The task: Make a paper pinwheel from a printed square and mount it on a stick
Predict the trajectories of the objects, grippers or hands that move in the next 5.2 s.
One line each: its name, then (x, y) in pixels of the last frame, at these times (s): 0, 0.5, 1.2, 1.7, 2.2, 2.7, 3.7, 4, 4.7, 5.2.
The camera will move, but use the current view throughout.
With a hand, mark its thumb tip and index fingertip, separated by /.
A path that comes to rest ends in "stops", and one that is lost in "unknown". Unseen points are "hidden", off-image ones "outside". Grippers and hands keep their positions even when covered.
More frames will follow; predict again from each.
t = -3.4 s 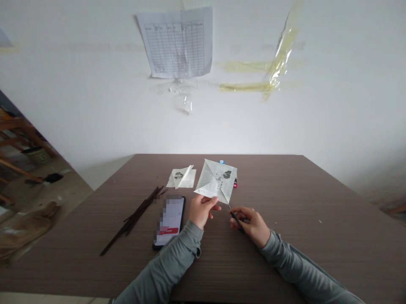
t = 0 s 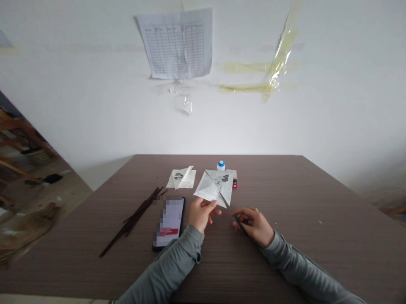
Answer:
printed paper square: (216, 187) (211, 197) (216, 202) (224, 203) stops
black-handled scissors: (237, 219) (242, 219) (247, 209) (235, 194) (225, 200) (223, 200) (208, 200) (205, 198) (204, 191) (199, 185)
left hand: (220, 201)/(213, 200) (215, 206)/(210, 206) (206, 213)/(210, 211) (215, 220)/(219, 213) (214, 217)/(220, 215) (213, 217)/(220, 213) (203, 211)/(208, 212) (200, 209)/(206, 208) (206, 204)/(207, 197) (201, 194)/(203, 188)
right hand: (229, 223)/(231, 220) (235, 226)/(236, 219) (242, 210)/(241, 205) (237, 202)/(233, 193) (230, 200)/(225, 198) (236, 204)/(230, 205) (229, 210)/(223, 203) stops

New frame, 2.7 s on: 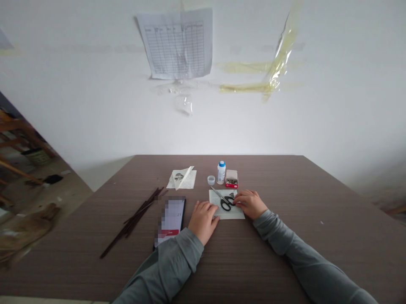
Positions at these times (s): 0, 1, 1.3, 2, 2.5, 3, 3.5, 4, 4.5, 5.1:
black-handled scissors: (225, 200) (209, 201) (207, 198) (205, 191) (200, 185) stops
left hand: (214, 218)/(222, 213) (204, 211)/(209, 212) (201, 209)/(208, 208) (207, 204)/(208, 198) (202, 195)/(204, 189) (211, 204)/(213, 195) (212, 212)/(219, 202) stops
right hand: (237, 204)/(231, 206) (230, 210)/(224, 203) (228, 211)/(224, 203) (228, 211)/(224, 203) (228, 212)/(224, 203) (228, 211)/(224, 204) (227, 211)/(224, 204) (231, 209)/(227, 202) (230, 185)/(224, 178) (226, 181)/(214, 173)

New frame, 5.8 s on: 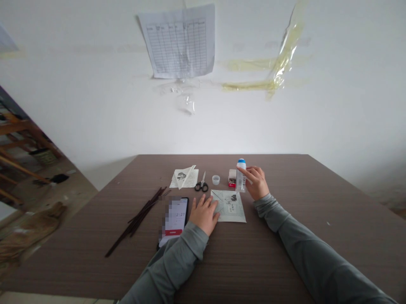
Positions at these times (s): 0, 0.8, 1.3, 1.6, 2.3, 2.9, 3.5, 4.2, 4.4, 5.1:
glue bottle with blue top: (241, 176) (245, 186) (239, 191) (238, 191) (238, 192) (238, 191) (239, 191) (242, 188) (244, 187) (252, 177)
left hand: (214, 213)/(218, 203) (222, 218)/(224, 206) stops
right hand: (246, 177)/(234, 169) (235, 189)/(242, 193) (231, 196)/(237, 199) (231, 197)/(239, 199) (231, 198)/(238, 200) (231, 197)/(239, 200) (232, 197)/(238, 199) (233, 194)/(237, 194) (239, 189)/(236, 180) (254, 187)/(247, 170)

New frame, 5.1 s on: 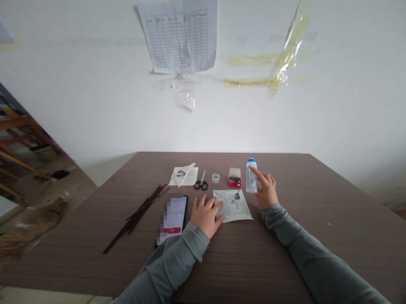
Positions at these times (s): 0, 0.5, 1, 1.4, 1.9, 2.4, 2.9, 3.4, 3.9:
glue bottle with blue top: (251, 176) (250, 175) (250, 175) (244, 177) (231, 172) (225, 166) (224, 168) stops
right hand: (254, 186)/(247, 168) (253, 185)/(246, 169) (253, 185)/(245, 169) (246, 183)/(239, 172) (228, 175)/(240, 173) (222, 170)/(233, 163) (222, 173)/(231, 166) (226, 177)/(231, 168) (240, 181)/(234, 181)

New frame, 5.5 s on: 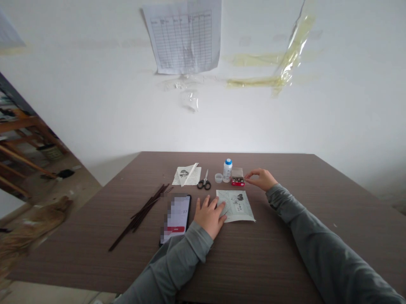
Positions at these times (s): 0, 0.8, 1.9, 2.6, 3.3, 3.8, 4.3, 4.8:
left hand: (221, 216)/(225, 204) (221, 216)/(226, 204) (222, 213)/(228, 207) (226, 210)/(231, 209) (226, 210)/(232, 210) (224, 208)/(229, 211) (221, 212)/(225, 212) (220, 213)/(225, 211)

